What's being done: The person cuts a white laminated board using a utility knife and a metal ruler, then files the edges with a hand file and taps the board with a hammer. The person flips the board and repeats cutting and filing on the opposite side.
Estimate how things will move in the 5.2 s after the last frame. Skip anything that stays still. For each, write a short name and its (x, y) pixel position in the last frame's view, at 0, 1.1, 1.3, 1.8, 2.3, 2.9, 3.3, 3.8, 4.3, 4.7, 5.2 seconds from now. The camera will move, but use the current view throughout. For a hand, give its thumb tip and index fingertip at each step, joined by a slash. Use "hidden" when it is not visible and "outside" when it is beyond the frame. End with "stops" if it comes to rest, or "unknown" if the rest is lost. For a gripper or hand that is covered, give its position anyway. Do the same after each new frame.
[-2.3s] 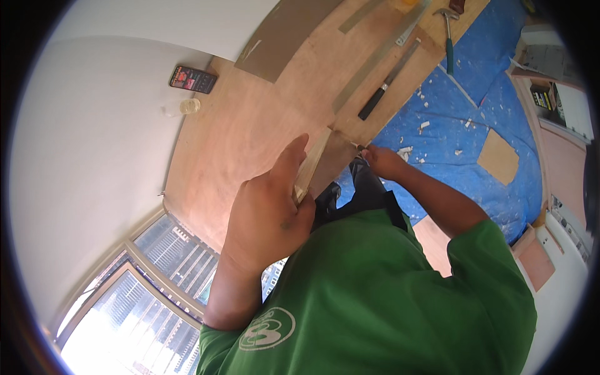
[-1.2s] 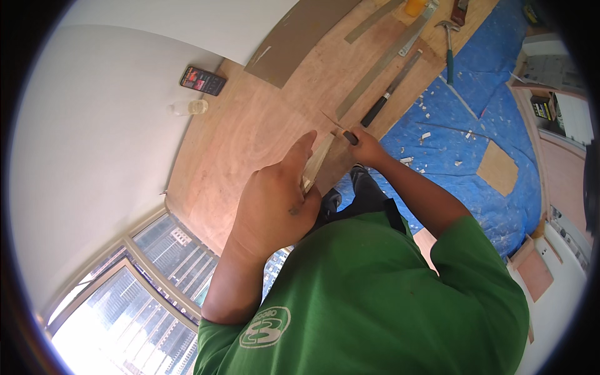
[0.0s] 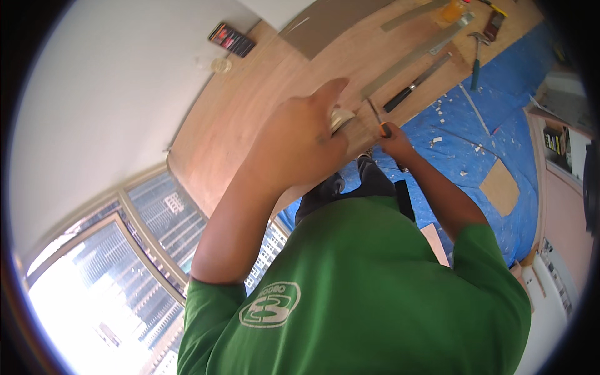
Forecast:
wood-grain and white laminated board: (351, 131) (353, 118) (331, 132) (294, 184) (304, 210) (302, 202) (298, 191) (265, 174) (134, 192) (131, 239) (180, 208)
black and orange utility knife: (383, 128) (393, 139) (397, 137) (381, 75) (361, 59) stops
left hand: (333, 134)/(339, 85) (348, 134)/(335, 84) (326, 158)/(309, 112) (246, 245)/(237, 233) (272, 269)/(264, 250) (264, 263)/(255, 244) (252, 248)/(244, 236) (218, 240)/(209, 234) (141, 292)/(141, 281) (140, 287)/(134, 270) (172, 251)/(172, 231)
right hand: (379, 138)/(381, 133) (386, 146)/(389, 142) (390, 146)/(394, 141) (390, 90)/(388, 71) (374, 64)/(363, 51) (363, 82)/(360, 74) (359, 156)/(359, 154) (336, 161)/(339, 163) (241, 153)/(247, 139) (159, 167)/(179, 139) (214, 131)/(244, 97)

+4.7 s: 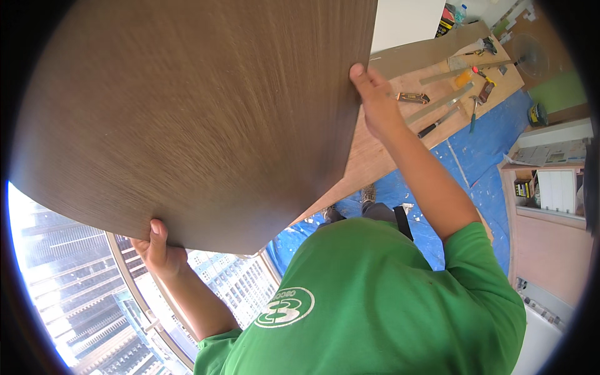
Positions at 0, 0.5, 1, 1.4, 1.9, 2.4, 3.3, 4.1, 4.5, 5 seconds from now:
wood-grain and white laminated board: (216, 122) (291, 129) (330, 180) (317, 191) (310, 188) (307, 189) (311, 185) (326, 197) (333, 203) (330, 203)
claw hammer with teal handle: (473, 114) (473, 114) (473, 114) (473, 114) (473, 114) (473, 114) (482, 118) (464, 152) (422, 212) (420, 219)
left hand: (151, 224)/(148, 198) (216, 197)/(221, 177) (278, 203)/(278, 203) (267, 204)/(260, 205) (260, 201)/(252, 212) (271, 171)/(247, 166) (300, 148)/(283, 141) unknown
right hand: (355, 62)/(339, 68) (393, 72)/(392, 72) (370, 137)/(378, 131) (353, 151)/(363, 146) (345, 158)/(357, 156) (356, 159)/(364, 163) (479, 121)/(479, 122) (464, 143)/(462, 151) (427, 214)/(429, 220) (424, 222)/(425, 229)

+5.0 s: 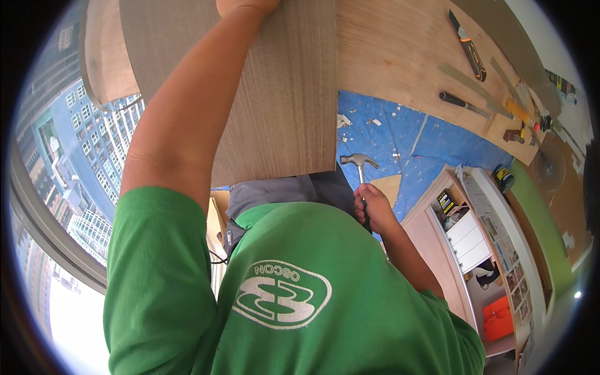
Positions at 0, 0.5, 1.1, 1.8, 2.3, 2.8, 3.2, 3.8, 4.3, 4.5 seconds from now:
wood-grain and white laminated board: (253, 80) (226, 61) (235, 48) (249, 45) (240, 47) (237, 48) (235, 50) (244, 43) (249, 46) (239, 38)
claw hammer with teal handle: (363, 190) (381, 203) (368, 195) (376, 191) (364, 194) (378, 193) (369, 188) (361, 185) (375, 190) (365, 190)
left hand: outside (316, 166)/(343, 147) (321, 141)/(329, 100) (304, 134)/(325, 96) (305, 135)/(327, 96) (307, 135)/(329, 96) (307, 136)/(329, 96) (331, 139)/(329, 135) (305, 37)/outside (296, 5)/outside
right hand: (361, 184)/(356, 192) (375, 182)/(368, 187) (359, 166)/(354, 157) (361, 161)/(356, 151) (347, 163)/(343, 156) (367, 159)/(362, 159) (358, 155)/(354, 157) (348, 153)/(346, 155) (362, 158)/(352, 155) (349, 157)/(338, 154)

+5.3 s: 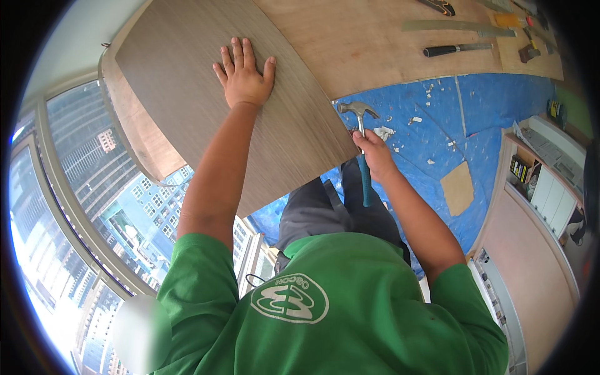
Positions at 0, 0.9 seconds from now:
wood-grain and white laminated board: (239, 108) (258, 120)
claw hammer with teal handle: (363, 150) (394, 172)
left hand: (272, 59)/(243, 39) (268, 47)/(244, 30)
right hand: (355, 131)/(351, 136) (386, 157)/(385, 165)

